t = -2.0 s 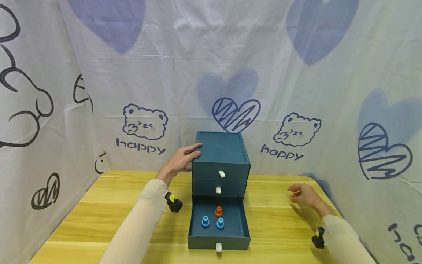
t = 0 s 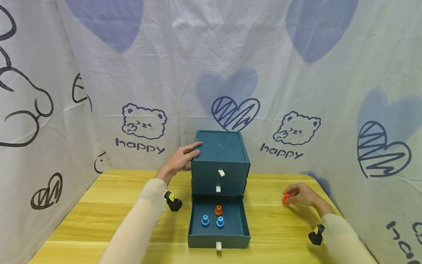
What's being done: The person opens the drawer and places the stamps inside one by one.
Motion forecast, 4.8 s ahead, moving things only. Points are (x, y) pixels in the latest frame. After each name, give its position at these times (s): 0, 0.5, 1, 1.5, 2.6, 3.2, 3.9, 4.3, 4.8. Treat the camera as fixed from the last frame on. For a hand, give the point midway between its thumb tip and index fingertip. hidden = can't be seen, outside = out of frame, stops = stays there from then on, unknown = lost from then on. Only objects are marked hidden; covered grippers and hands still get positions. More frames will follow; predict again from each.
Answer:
red stamp: (286, 199) (278, 198) (270, 197) (259, 199) (241, 204) (235, 208) (230, 211) (229, 213) (231, 216)
right hand: (280, 195) (272, 194) (264, 194) (254, 196) (237, 200) (231, 203) (226, 206) stops

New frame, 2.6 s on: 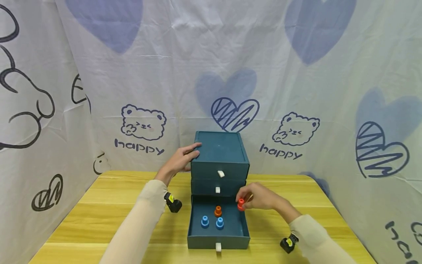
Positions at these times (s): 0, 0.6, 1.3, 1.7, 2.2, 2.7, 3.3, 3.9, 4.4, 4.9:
red stamp: (241, 205) (235, 209) (231, 212) (230, 214) (232, 218) stops
right hand: (237, 201) (231, 204) (226, 207) (226, 209) (226, 209) (227, 206) (226, 211) (222, 227) (218, 243) (215, 247)

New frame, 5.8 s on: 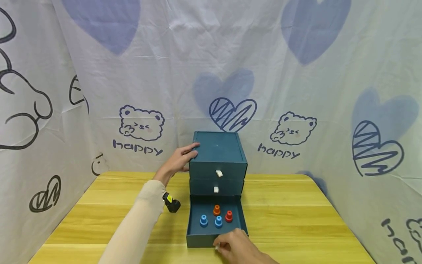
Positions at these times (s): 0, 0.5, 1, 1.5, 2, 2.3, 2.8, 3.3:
teal drawer with white pull tab: (217, 226) (217, 223) (216, 218) (216, 214) (216, 209) (216, 206) (216, 203) (215, 201)
right hand: (213, 245) (213, 239) (213, 231) (214, 223) (214, 214) (213, 208) (213, 203) (213, 201)

